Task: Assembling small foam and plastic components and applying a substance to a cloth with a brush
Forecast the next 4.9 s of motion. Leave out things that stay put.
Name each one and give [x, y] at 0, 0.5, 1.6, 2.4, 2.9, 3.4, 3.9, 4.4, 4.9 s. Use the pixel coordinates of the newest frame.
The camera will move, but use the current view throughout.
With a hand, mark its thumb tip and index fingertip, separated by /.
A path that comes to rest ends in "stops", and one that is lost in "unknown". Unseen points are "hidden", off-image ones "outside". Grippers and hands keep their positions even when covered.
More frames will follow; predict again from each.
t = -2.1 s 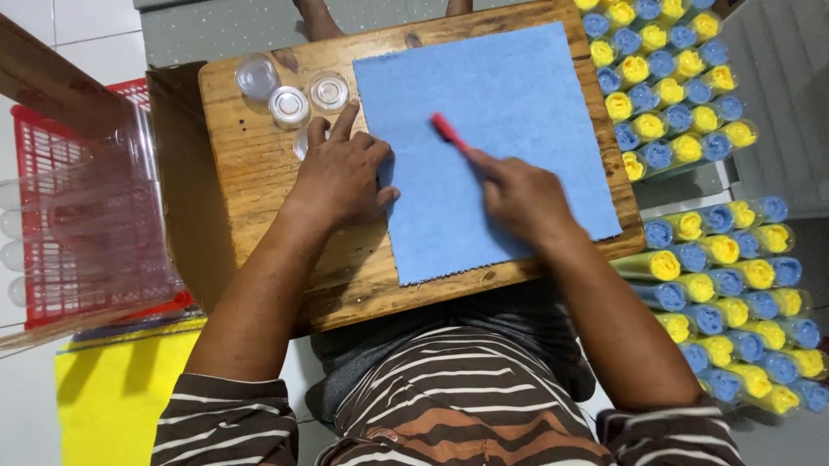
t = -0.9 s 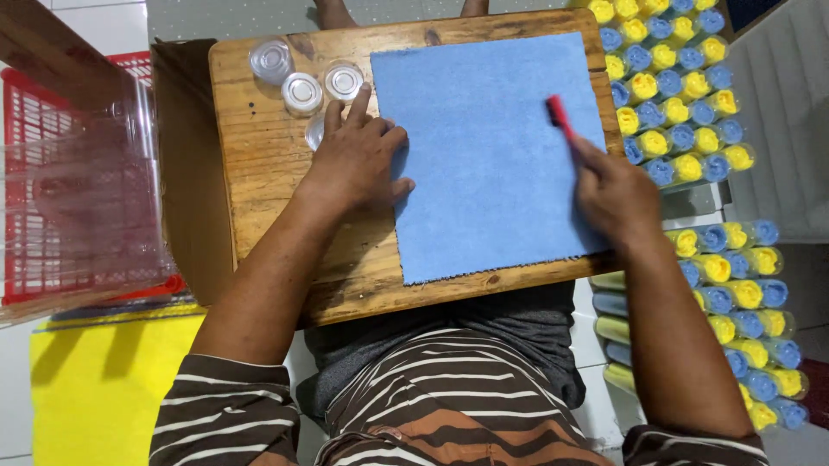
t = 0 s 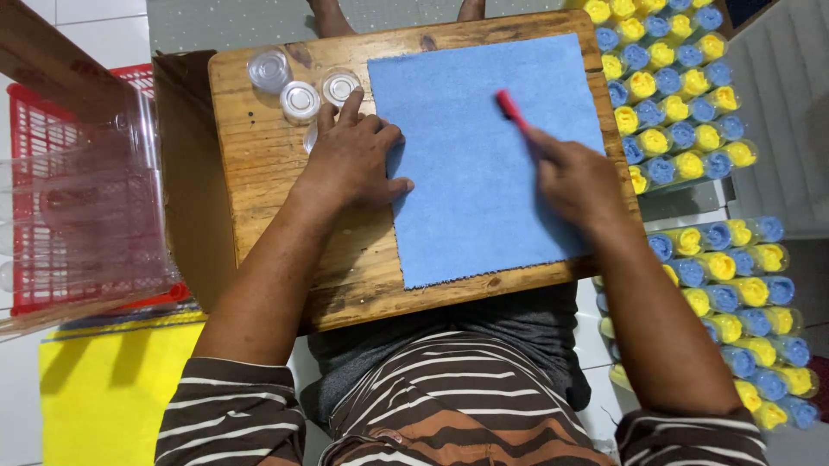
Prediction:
red brush with black bristles: [521, 122] [474, 109] [417, 119] [584, 70] [453, 103] [574, 62] [460, 94] [585, 43] [455, 86]
left hand: [408, 189]/[396, 138] [401, 173]/[395, 128] [399, 163]/[389, 115] [398, 156]/[389, 113] [398, 151]/[383, 117] [401, 140]/[388, 108] [395, 139]/[383, 108] [397, 135]/[385, 101] [395, 133]/[384, 101]
right hand: [545, 163]/[525, 129] [500, 155]/[485, 119] [445, 160]/[422, 125] [596, 114]/[590, 81] [484, 141]/[457, 106] [586, 111]/[578, 76] [489, 132]/[465, 101] [593, 91]/[589, 55] [483, 123]/[456, 89]

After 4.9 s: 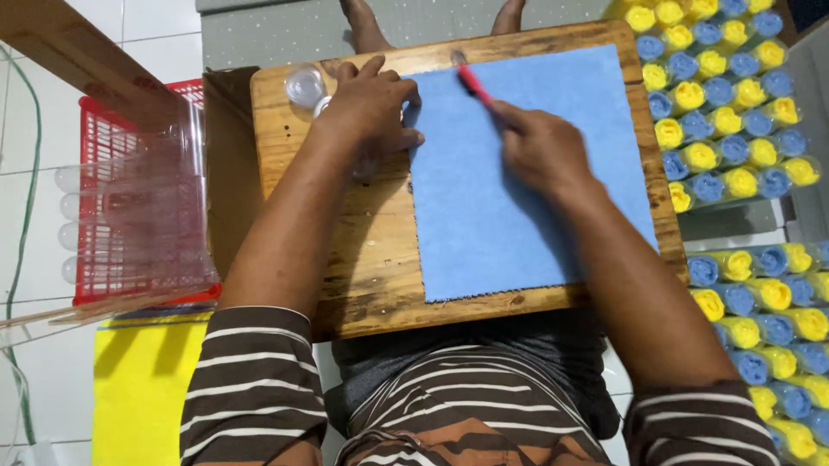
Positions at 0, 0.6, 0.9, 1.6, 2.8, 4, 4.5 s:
red brush with black bristles: [483, 96] [526, 71] [453, 96] [574, 94] [455, 227] [474, 269] [450, 103]
left hand: [422, 142]/[413, 110] [423, 142]/[419, 94] [421, 144]/[416, 96] [428, 161]/[433, 118] [455, 328]/[437, 298] [469, 342]/[455, 291] [468, 336]/[455, 291]
right hand: [511, 133]/[485, 99] [547, 117]/[531, 82] [480, 131]/[452, 96] [595, 134]/[585, 104] [500, 225]/[467, 222] [523, 270]/[483, 263] [498, 112]/[461, 98]

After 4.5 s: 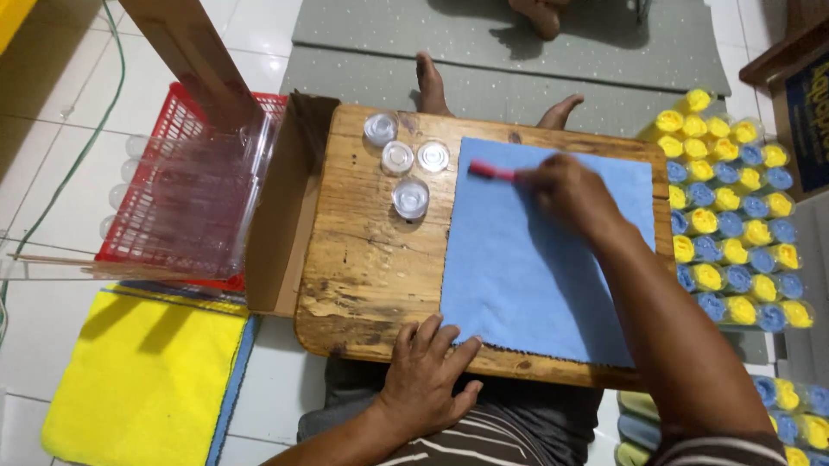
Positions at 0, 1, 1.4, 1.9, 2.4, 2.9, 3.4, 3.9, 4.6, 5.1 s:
red brush with black bristles: [505, 175] [522, 203] [535, 159] [532, 293] [557, 138] [549, 329] [549, 240] [554, 262] [573, 194] [581, 293]
left hand: [478, 388]/[477, 342] [499, 396]/[500, 337] [506, 399]/[499, 337] [518, 406]/[515, 346] [513, 406]/[515, 345] [531, 414]/[530, 352] [526, 410]/[534, 349] [547, 416]/[542, 345] [541, 406]/[540, 345] [567, 418]/[560, 356]
right hand: [545, 193]/[516, 173] [561, 219]/[539, 203] [564, 182]/[549, 163] [576, 299]/[549, 291] [579, 154]/[573, 139] [595, 340]/[564, 329] [591, 252]/[566, 238] [597, 283]/[574, 263] [604, 206]/[589, 195] [631, 307]/[599, 292]

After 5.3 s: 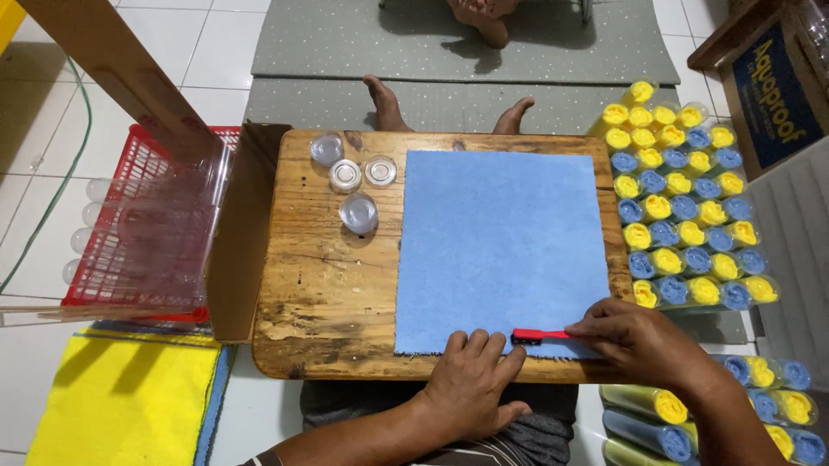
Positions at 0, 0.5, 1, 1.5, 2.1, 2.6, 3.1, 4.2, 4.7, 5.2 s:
red brush with black bristles: [549, 334] [539, 187] [547, 285] [549, 269] [555, 267] [561, 248] [566, 183] [575, 166] [608, 320] [589, 217]
left hand: [528, 412]/[518, 347] [520, 408]/[519, 348] [539, 417]/[525, 355] [514, 362]/[519, 357] [548, 413]/[540, 354] [545, 409]/[544, 348] [562, 410]/[547, 353] [573, 419]/[563, 352] [586, 415]/[572, 353] [577, 410]/[583, 347]
right hand: [590, 339]/[565, 333] [566, 198]/[555, 185] [588, 294]/[563, 285] [584, 273]/[564, 265] [599, 281]/[573, 266] [605, 258]/[581, 247] [600, 202]/[584, 187] [603, 185]/[593, 172] [645, 328]/[628, 318] [619, 227]/[609, 223]

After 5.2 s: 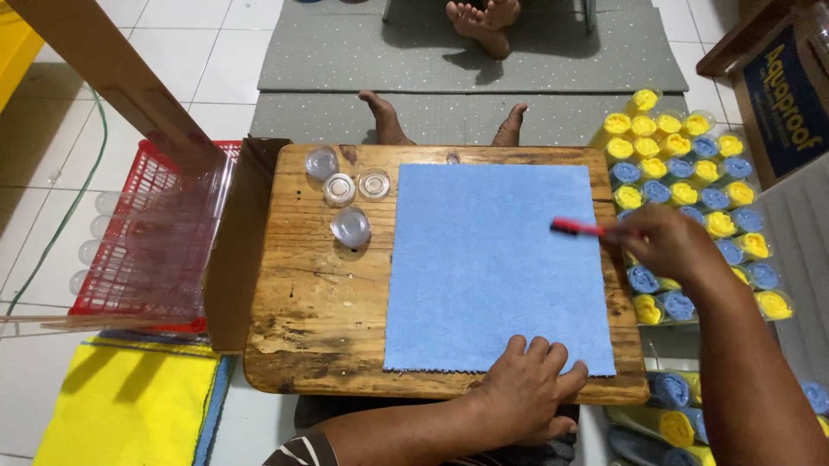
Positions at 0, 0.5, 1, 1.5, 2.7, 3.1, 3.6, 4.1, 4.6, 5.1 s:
red brush with black bristles: [587, 229] [603, 260] [606, 258] [597, 159] [626, 358] [588, 351] [586, 355] outside [718, 152] [610, 132]
blue square cloth: [497, 264] [497, 264] [497, 264] [497, 264] [497, 264] [497, 264] [492, 266] [489, 340] [512, 302] [502, 269]
left hand: [573, 430]/[579, 364] [597, 426]/[589, 360] [599, 419]/[588, 357] [600, 421]/[596, 353] [411, 368]/[410, 330] [397, 377]/[389, 362] [389, 363]/[385, 358] [322, 388]/[328, 378] [398, 181]/[366, 104] [408, 151]/[402, 143]
right hand: [617, 239]/[607, 236] [641, 275]/[636, 267] [638, 271]/[629, 258] [615, 183]/[613, 169] [644, 401]/[644, 371] [594, 378]/[591, 362] [602, 381]/[596, 366] [793, 400]/[786, 397] [673, 187]/[663, 179] [596, 161]/[593, 160]

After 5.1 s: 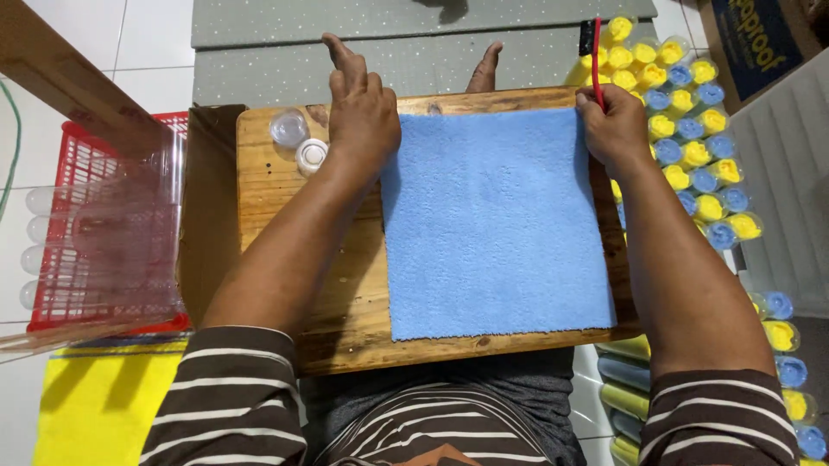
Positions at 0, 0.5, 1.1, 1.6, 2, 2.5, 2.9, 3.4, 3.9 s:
red brush with black bristles: [595, 65] [524, 225] [416, 334] [440, 332] [633, 323] [422, 314] [587, 309] [428, 305] [543, 293]
left hand: [383, 105]/[373, 97] [420, 284]/[422, 255] [393, 336]/[400, 295] [394, 337]/[400, 296] [391, 336]/[395, 299] [398, 333]/[394, 318] [397, 330]/[393, 317] [394, 333]/[398, 299] [392, 334]/[394, 304]
right hand: [581, 98]/[577, 97] [544, 263]/[543, 252] [448, 369]/[426, 343] [466, 374]/[443, 347] [636, 361]/[639, 323] [447, 350]/[424, 325] [596, 355]/[590, 325] [455, 353]/[438, 326] [563, 338]/[547, 311]

